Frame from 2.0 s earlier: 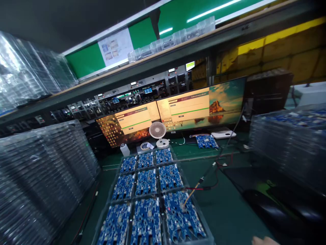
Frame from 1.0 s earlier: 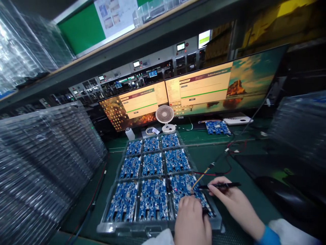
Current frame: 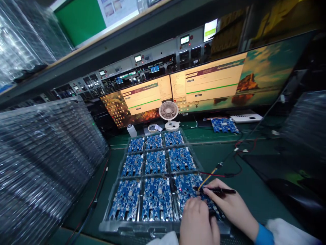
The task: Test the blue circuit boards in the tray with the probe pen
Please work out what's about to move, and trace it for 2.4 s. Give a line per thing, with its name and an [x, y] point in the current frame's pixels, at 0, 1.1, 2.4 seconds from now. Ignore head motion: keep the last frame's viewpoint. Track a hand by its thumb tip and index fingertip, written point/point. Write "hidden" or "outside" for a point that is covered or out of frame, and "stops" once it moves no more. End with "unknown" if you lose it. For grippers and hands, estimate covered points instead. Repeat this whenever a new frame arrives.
black probe pen: [216, 191] [240, 197] [272, 195]
yellow test cable: [207, 179] [203, 177] [205, 167]
left hand: [213, 221]/[210, 205] [201, 204]/[203, 199] [198, 176]/[197, 172]
right hand: [205, 187]/[206, 192] [230, 194]/[229, 199] [274, 193]/[262, 192]

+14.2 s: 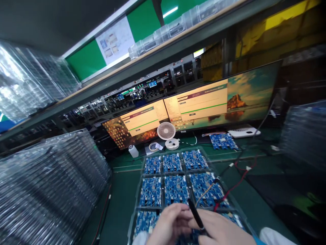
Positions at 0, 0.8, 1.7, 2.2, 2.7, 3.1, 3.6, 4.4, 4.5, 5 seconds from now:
black probe pen: [196, 215] hidden [235, 177] [234, 176] [233, 175] [234, 176] [237, 171] [232, 173] [227, 176] [220, 190]
yellow test cable: [206, 192] [204, 191] [179, 157] [180, 156] [179, 156] [180, 157] [180, 156] [183, 155] stops
red and black test cable: [223, 198] [223, 198] [217, 184] [215, 181] [214, 180] [214, 181] [214, 175] [195, 155] [193, 146] [194, 147]
left hand: [187, 204]/[192, 207] [200, 200]/[198, 205] [171, 162]/[174, 162] [174, 162]/[175, 161] [173, 162]/[175, 160] [174, 162]/[176, 161] [171, 162]/[174, 155] [175, 153]/[178, 153] stops

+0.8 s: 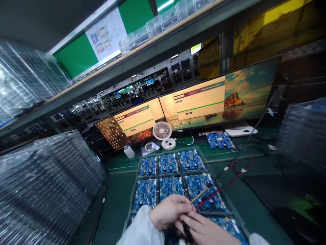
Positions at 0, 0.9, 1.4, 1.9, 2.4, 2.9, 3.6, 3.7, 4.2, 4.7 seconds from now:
black probe pen: hidden [231, 180] [230, 179] [229, 178] [230, 179] [233, 174] [228, 176] [223, 179] [216, 192] [215, 190]
yellow test cable: [199, 195] [175, 157] [176, 156] [176, 156] [176, 157] [176, 156] [179, 155] stops
red and black test cable: [213, 195] [213, 188] [211, 185] [209, 184] [210, 185] [209, 179] [191, 157] [189, 146] stops
left hand: [195, 206]/[193, 211] [167, 163]/[170, 162] [169, 162]/[171, 161] [169, 162]/[171, 160] [169, 163]/[171, 161] [166, 163]/[169, 156] [170, 153]/[174, 153] [171, 151]/[173, 151] [172, 153]/[174, 152] [173, 153]/[175, 153]

